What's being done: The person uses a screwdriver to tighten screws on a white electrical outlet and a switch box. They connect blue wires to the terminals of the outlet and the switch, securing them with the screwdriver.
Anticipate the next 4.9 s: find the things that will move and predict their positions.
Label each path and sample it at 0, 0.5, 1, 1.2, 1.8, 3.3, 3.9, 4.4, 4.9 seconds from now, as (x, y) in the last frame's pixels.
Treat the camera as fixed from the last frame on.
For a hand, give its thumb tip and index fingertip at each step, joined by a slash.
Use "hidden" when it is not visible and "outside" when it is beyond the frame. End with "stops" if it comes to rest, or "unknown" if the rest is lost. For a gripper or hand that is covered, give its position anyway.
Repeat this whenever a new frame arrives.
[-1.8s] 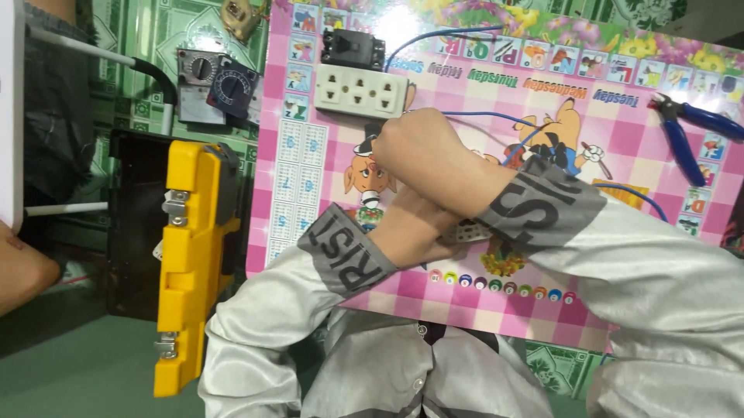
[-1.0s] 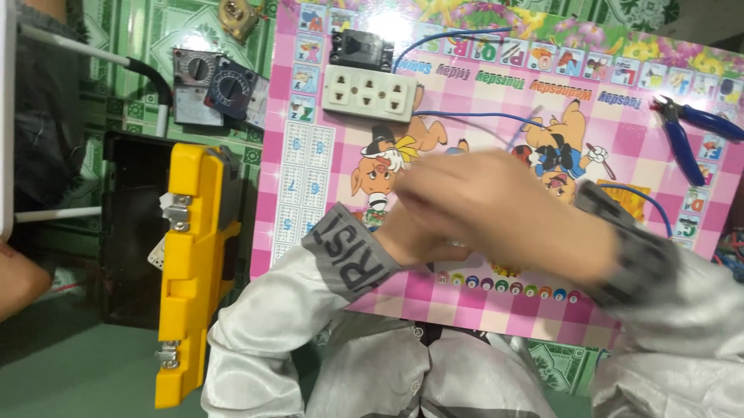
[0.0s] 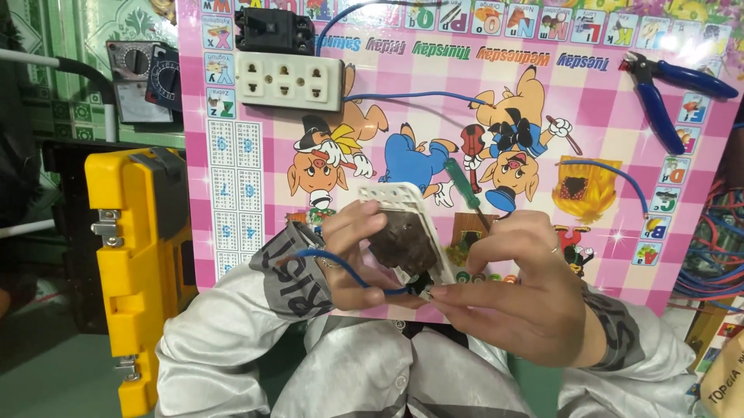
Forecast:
white switch plate with attached blue wire: (405, 238) (392, 231) (395, 218) (404, 215) (427, 248) (393, 265) (396, 248) (396, 230) (392, 232)
left hand: (425, 302)/(375, 294) (394, 282)/(366, 270) (429, 276)/(387, 273) (432, 289)/(395, 247) (416, 303)/(431, 197) (408, 226)/(412, 255) (397, 213)/(395, 199) (419, 230)/(419, 181) (399, 260)/(409, 230)
right hand: (436, 298)/(438, 292) (425, 283)/(422, 267) (424, 271)/(424, 260) (430, 271)/(424, 256) (448, 307)/(442, 256) (413, 271)/(409, 214) (424, 243)/(415, 235) (409, 240)/(412, 239) (411, 238)/(404, 240)

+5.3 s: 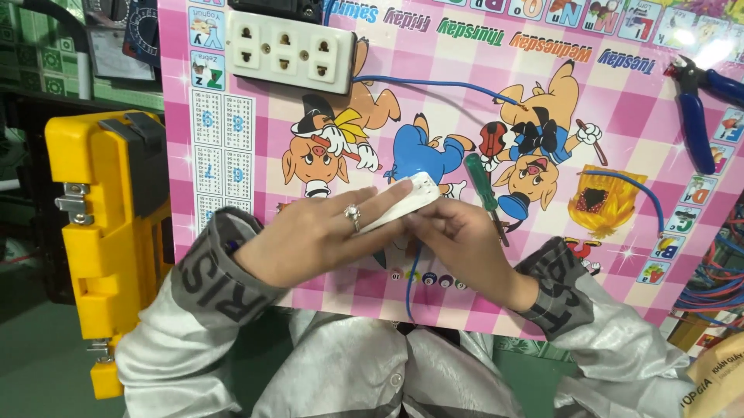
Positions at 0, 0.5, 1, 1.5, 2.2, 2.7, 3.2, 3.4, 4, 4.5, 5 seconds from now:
white switch plate with attached blue wire: (398, 209) (398, 201) (399, 200) (403, 206) (407, 196) (409, 203) (419, 196) (417, 193) (402, 186) (414, 184) (414, 190)
left hand: (376, 231)/(407, 214) (384, 209)/(402, 207) (388, 210)/(408, 203) (395, 211)/(409, 211) (414, 207)/(391, 212) (415, 243)/(404, 214) (411, 232)/(420, 197) (408, 229)/(410, 212) (394, 219)/(391, 220) (412, 216)/(406, 208) (413, 222)/(404, 210)
right hand: (411, 220)/(408, 229) (412, 211)/(414, 227) (420, 222)/(407, 225) (411, 229)/(395, 230) (421, 220)/(399, 226) (429, 218)/(429, 179) (436, 203)/(433, 188) (438, 200)/(435, 188) (438, 211)/(436, 200) (440, 222)/(446, 207) (471, 196)/(487, 183)

